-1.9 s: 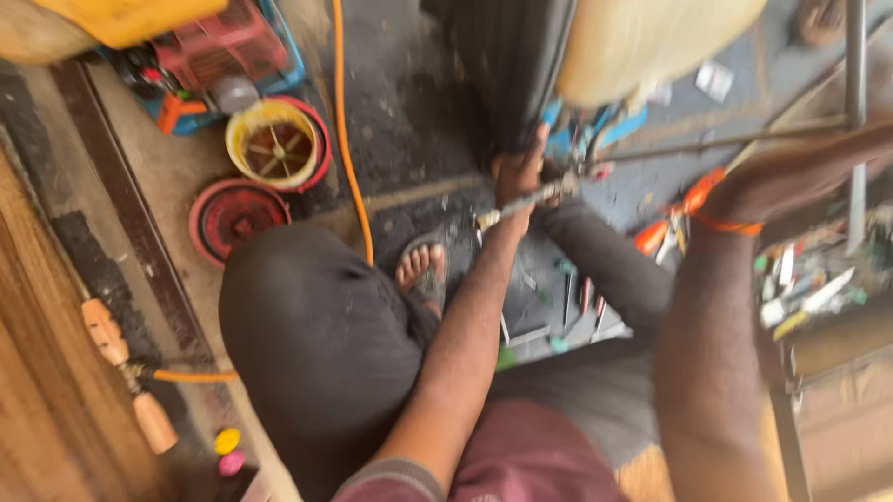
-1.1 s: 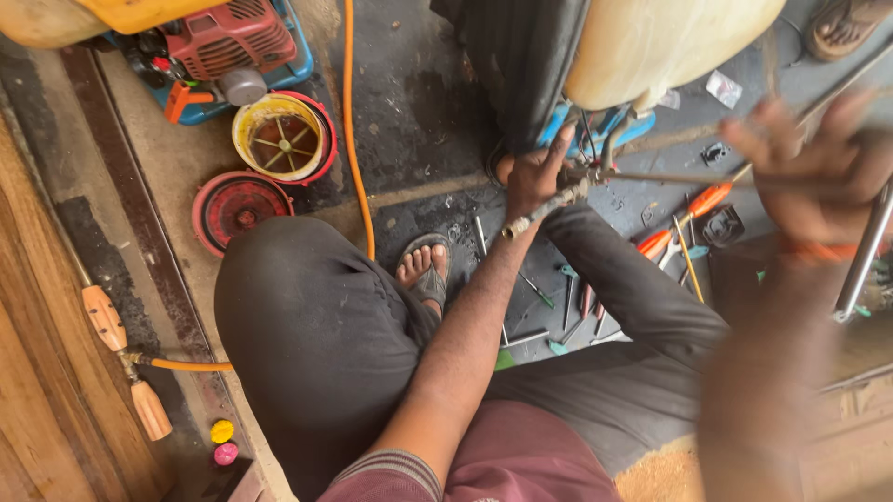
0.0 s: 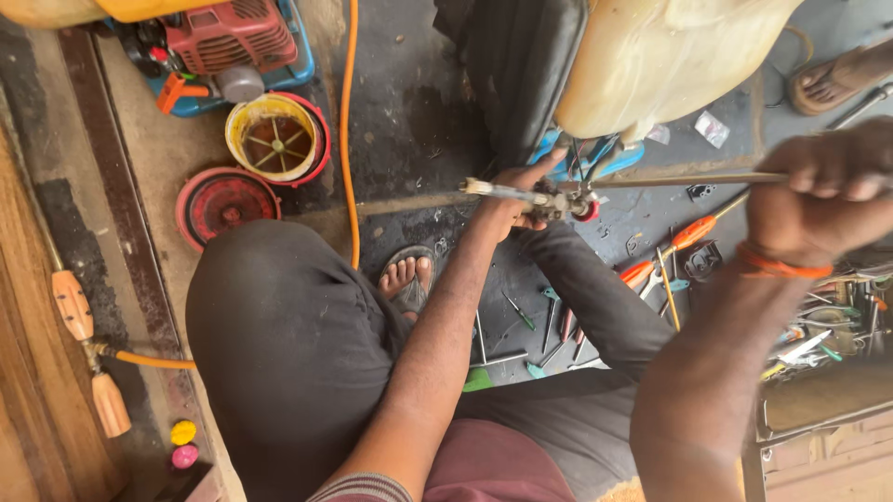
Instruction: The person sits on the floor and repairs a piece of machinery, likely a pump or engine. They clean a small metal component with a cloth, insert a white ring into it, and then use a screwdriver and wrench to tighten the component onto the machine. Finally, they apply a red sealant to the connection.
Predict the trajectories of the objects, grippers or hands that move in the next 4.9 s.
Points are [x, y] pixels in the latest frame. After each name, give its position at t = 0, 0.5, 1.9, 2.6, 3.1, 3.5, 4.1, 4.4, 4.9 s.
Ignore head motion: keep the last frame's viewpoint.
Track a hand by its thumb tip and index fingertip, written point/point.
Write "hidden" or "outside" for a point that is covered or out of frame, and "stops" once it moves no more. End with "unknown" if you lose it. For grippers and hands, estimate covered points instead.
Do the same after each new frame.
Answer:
long T-handle socket wrench: [739, 179] [722, 218] [716, 238] [720, 214] [699, 231] [701, 250] [725, 237] [720, 258] [746, 237]
metal valve assembly with outlet pipe: [541, 201] [541, 194] [540, 202] [535, 185] [535, 201] [544, 204] [547, 211] [553, 205] [562, 210]
right hand: outside/[869, 192] outside/[851, 230] [889, 203]/[802, 190] [821, 198]/[751, 177] [880, 202]/[822, 155] [769, 271]/[786, 218] [813, 210]/[792, 161] [792, 339]/[809, 224] [855, 263]/[853, 247]

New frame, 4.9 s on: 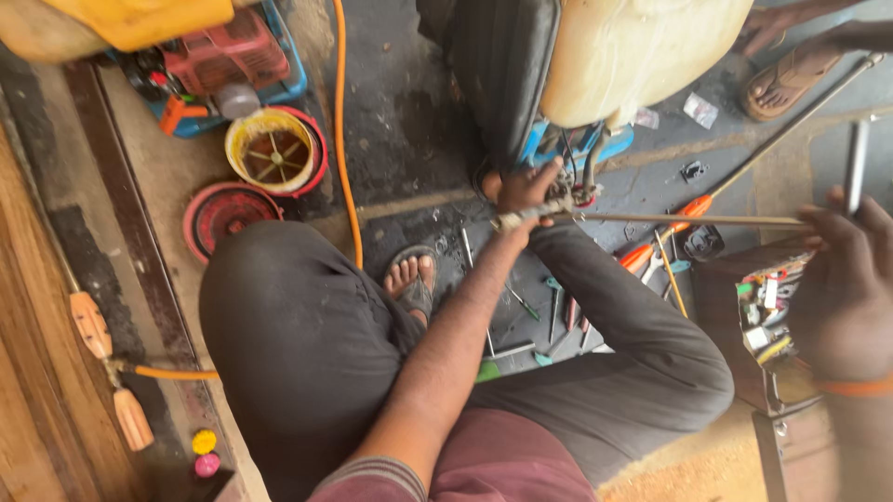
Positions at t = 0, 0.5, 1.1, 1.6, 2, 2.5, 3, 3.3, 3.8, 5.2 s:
long T-handle socket wrench: [726, 219] [712, 234] [728, 232] [763, 234] [728, 188] [725, 185] [752, 225] [743, 218] [749, 203] [730, 197]
metal valve assembly with outlet pipe: [553, 208] [550, 208] [570, 211] [547, 220] [548, 218] [546, 210] [546, 222] [560, 218] [570, 221] [571, 214]
left hand: [555, 163]/[554, 182] [557, 163]/[553, 190] [576, 166]/[566, 182] [550, 181]/[547, 184] [558, 191]/[545, 183] [560, 191]/[545, 181] [556, 196]/[544, 194] [570, 180]/[557, 189] [574, 191]/[561, 194] [565, 195]/[555, 196]
right hand: [828, 236]/[825, 221] [821, 205]/[812, 216] [855, 199]/[819, 228] [890, 232]/[854, 237] [868, 157]/[848, 188] outside/[826, 178] [802, 225]/[839, 182] [857, 183]/[848, 221] [863, 181]/[876, 191] [804, 179]/[851, 182]

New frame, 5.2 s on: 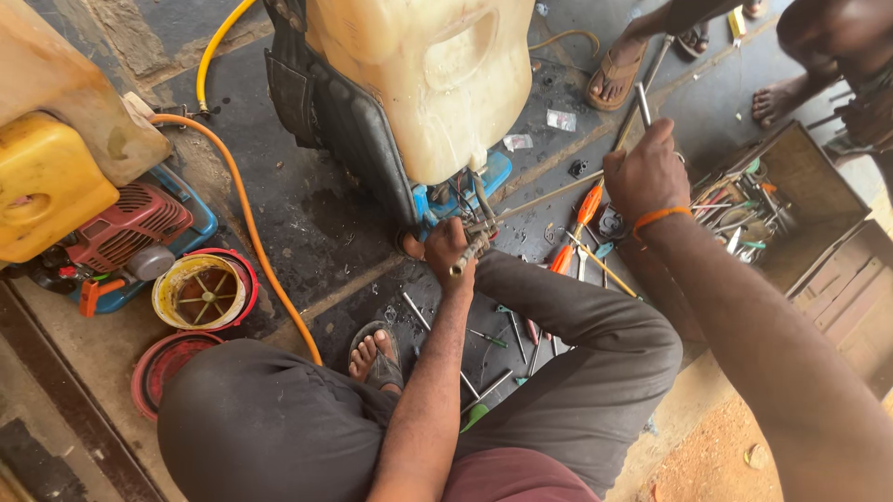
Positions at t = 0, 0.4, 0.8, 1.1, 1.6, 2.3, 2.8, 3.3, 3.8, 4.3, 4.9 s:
long T-handle socket wrench: [575, 184] [586, 172] [700, 276] [700, 420] [679, 400] hidden hidden hidden [701, 382] stops
metal valve assembly with outlet pipe: [477, 244] [464, 249] [461, 246] [463, 253] [457, 249] [470, 234] [493, 247] [546, 220] [550, 223] [537, 223] [537, 238]
small silver metal flange: hidden hidden hidden hidden hidden hidden hidden hidden [537, 237] [518, 230] hidden
left hand: [465, 231]/[458, 236] [442, 220]/[450, 229] [422, 219]/[441, 226] [426, 224]/[439, 233] [413, 231]/[455, 233] [426, 228]/[452, 218] [446, 231]/[466, 229] [546, 237]/[527, 217] [538, 241]/[526, 215] [528, 243]/[502, 217] [516, 209]/[525, 222]
right hand: [618, 149]/[651, 138] [647, 112]/[648, 117] [779, 304]/[761, 294] [710, 390]/[674, 389] [655, 376]/[634, 382] [574, 314]/[584, 289] [496, 275]/[503, 259] [563, 248]/[553, 230] [557, 258]/[558, 232] [549, 259]/[543, 232] [547, 265]/[534, 243]

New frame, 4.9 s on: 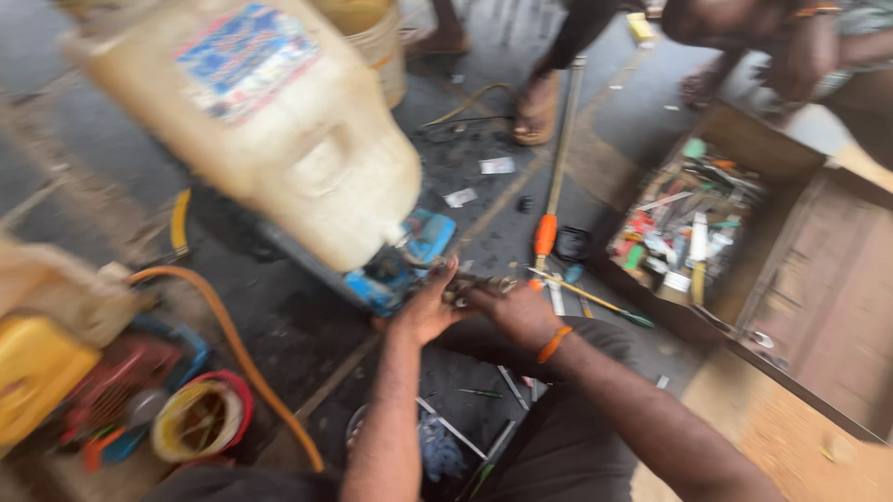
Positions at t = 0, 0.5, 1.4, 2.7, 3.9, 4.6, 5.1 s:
metal valve assembly with outlet pipe: [472, 284] [484, 257] [501, 259] [484, 249] [435, 275] [442, 282] [447, 290]
small silver metal flange: hidden hidden [462, 296] [482, 299] [478, 291] [476, 297] [477, 303]
red and white sealant pouch: hidden hidden hidden [716, 234] [510, 293] [492, 312] [488, 319]
left hand: [446, 263]/[464, 271] [467, 288]/[480, 270] [461, 287]/[470, 280] [478, 294]/[481, 290] [483, 291]/[490, 281] [468, 291]/[472, 290] [471, 297]/[473, 297]
right hand: [482, 308]/[463, 291] [494, 306]/[480, 280] [490, 306]/[482, 272] [711, 241]/[728, 236] [501, 312]/[502, 312] [492, 323]/[488, 317] [490, 321]/[486, 316]

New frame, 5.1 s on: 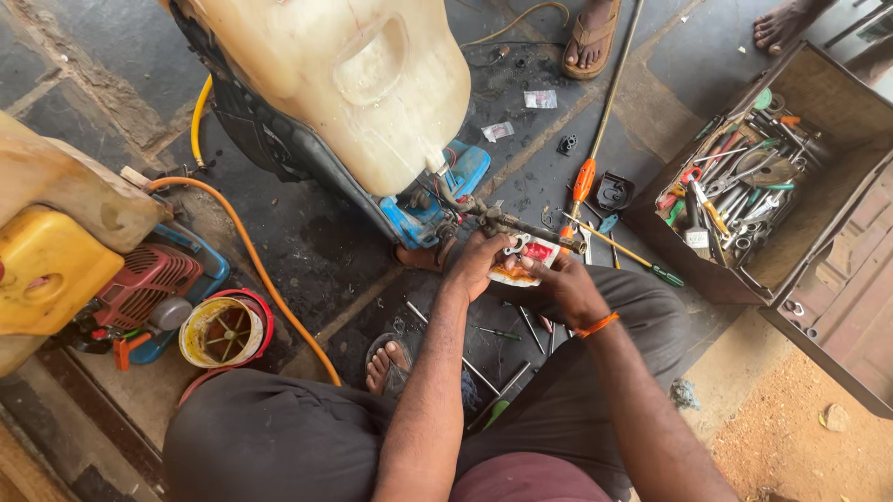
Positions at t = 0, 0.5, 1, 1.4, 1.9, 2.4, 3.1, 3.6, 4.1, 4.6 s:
red and white sealant pouch: [525, 261] [522, 269] [524, 269] [528, 270] [563, 258] [512, 286] [552, 263] [580, 242] [528, 259] [525, 265]
left hand: [511, 237]/[512, 237] [509, 240]/[511, 239] [509, 243]/[514, 234] [511, 242]/[518, 235] [511, 237]/[512, 235] [510, 234]/[516, 234] [509, 228]/[516, 217] [510, 229]/[518, 230] [512, 234]/[516, 236] [513, 237]/[514, 240]
right hand: [527, 263]/[522, 258] [534, 258]/[527, 253] [525, 262]/[519, 254] [531, 254]/[527, 251] [570, 254]/[567, 238] [513, 304]/[526, 240] [558, 255]/[559, 247] [583, 237]/[597, 242] [570, 251]/[566, 257] [564, 265]/[568, 254]

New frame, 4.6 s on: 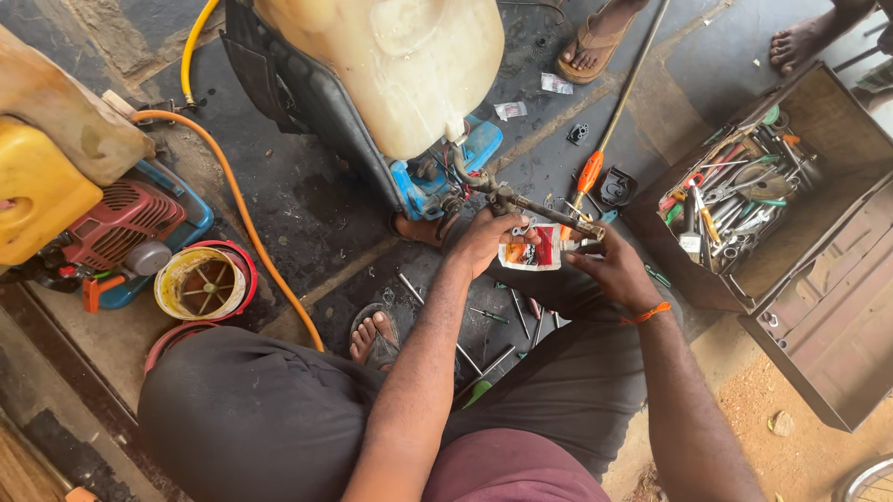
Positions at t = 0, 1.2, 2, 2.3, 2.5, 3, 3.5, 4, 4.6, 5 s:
small silver metal flange: [519, 231] [525, 229] [530, 218] [529, 220] [527, 221] [524, 223] [516, 216] [533, 216] stops
red and white sealant pouch: [533, 247] [540, 244] [551, 235] [549, 242] [541, 257] [538, 257] [531, 250] [547, 247] hidden hidden
right hand: [572, 251]/[576, 241] [576, 246]/[574, 241] [557, 222]/[552, 217] [556, 231]/[549, 222] [545, 243]/[539, 239] [543, 240]/[539, 237] [526, 246]/[527, 238] [548, 235]/[545, 228] [805, 164]/[804, 146] [731, 247]/[728, 238]

